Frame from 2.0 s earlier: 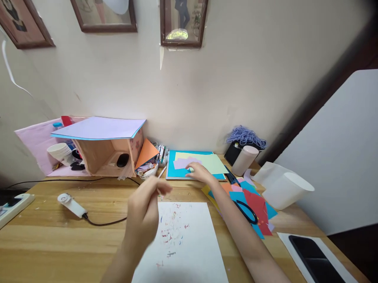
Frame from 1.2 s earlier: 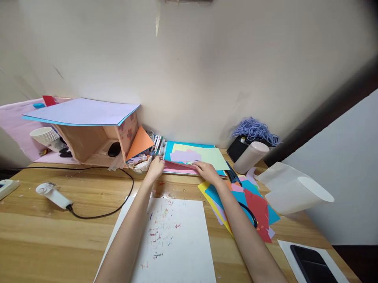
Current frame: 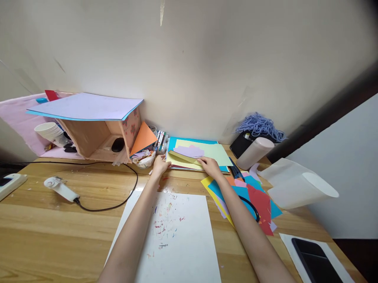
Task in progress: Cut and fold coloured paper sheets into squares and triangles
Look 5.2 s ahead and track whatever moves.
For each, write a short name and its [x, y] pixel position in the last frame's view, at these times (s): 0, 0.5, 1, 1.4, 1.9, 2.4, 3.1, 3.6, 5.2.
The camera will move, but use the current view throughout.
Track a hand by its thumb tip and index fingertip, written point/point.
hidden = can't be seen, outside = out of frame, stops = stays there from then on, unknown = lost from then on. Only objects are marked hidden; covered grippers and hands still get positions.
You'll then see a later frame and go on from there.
light green paper sheet: hidden hidden hidden hidden hidden [181, 163] [183, 162] [187, 160] [180, 193]
left hand: [172, 162]/[167, 156] [177, 165]/[171, 160] [173, 162]/[170, 163] [169, 162]/[169, 162] [171, 158]/[172, 158] [171, 156]/[170, 155] [172, 156]/[169, 156] [179, 153]/[178, 156] [149, 213]/[149, 207]

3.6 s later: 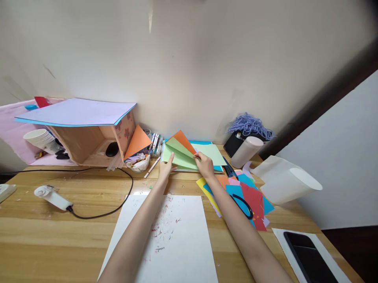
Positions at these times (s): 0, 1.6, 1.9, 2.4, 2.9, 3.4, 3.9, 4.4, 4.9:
light green paper sheet: [182, 161] [176, 195] [181, 221] [188, 219] [185, 220] stops
left hand: [173, 155]/[173, 158] [144, 216]/[145, 211] [158, 241]/[159, 242] [150, 233]/[145, 259] [196, 169]/[195, 163] [195, 170]/[194, 165] [193, 158]/[191, 161] stops

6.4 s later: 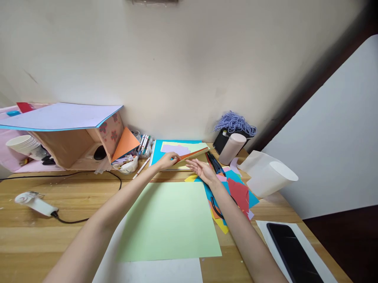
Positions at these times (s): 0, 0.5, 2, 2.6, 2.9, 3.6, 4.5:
left hand: [178, 160]/[181, 161] [179, 159]/[179, 160] [178, 167]/[179, 160] [179, 166]/[178, 160] [180, 166]/[179, 160] [179, 167]/[179, 160] [174, 159]/[179, 151]
right hand: [195, 160]/[192, 161] [195, 162]/[191, 161] [180, 166]/[179, 165] [179, 166]/[181, 165] [179, 166]/[181, 166] [179, 166]/[180, 167] [180, 161]/[181, 163]

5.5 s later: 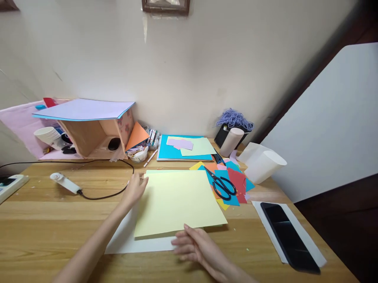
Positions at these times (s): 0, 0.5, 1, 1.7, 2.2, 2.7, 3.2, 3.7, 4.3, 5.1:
light green paper sheet: [179, 199] [179, 199] [205, 205] hidden hidden hidden hidden hidden hidden hidden
pale yellow paper sheet: [179, 201] [176, 201] [169, 185] [181, 175] [181, 170] [179, 172] [178, 178] [178, 180] [183, 178] [187, 160]
right hand: [187, 223]/[179, 239] [213, 198]/[212, 195] [203, 180]/[204, 174] [210, 174]/[207, 167] [207, 176]/[207, 166] [203, 177]/[202, 169] [203, 176]/[199, 176] [204, 177]/[203, 179] [211, 177]/[214, 180] [212, 161]/[213, 164]

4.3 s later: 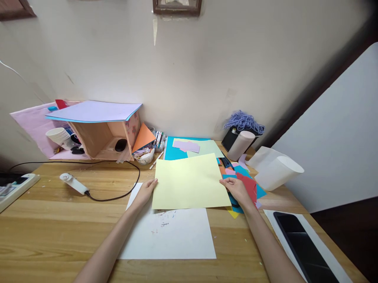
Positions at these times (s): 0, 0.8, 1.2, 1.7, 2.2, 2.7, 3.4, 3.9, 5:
light green paper sheet: hidden hidden [194, 179] [186, 165] stops
pale yellow paper sheet: [190, 182] [193, 163] [195, 160] [212, 157] [182, 189] [174, 191] [169, 195] [168, 196] [179, 176]
left hand: [159, 180]/[163, 183] [169, 163]/[166, 160] [169, 160]/[162, 161] [170, 171]/[168, 168] [162, 189]/[166, 183] [158, 182]/[166, 183] [159, 183]/[167, 182] [161, 185]/[167, 184] [162, 165]/[167, 165]
right hand: [220, 182]/[223, 185] [220, 164]/[221, 168] [224, 160]/[222, 163] [245, 165]/[243, 163] [243, 177]/[213, 174] [193, 202]/[191, 184] unknown

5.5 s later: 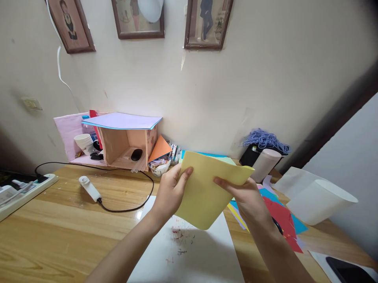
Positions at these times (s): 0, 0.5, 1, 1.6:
pale yellow paper sheet: [208, 187] [209, 191] [209, 192] [210, 195]
left hand: [192, 169]/[196, 174] [195, 171]/[200, 169] stops
right hand: [217, 179]/[216, 170] [226, 172]/[224, 166] stops

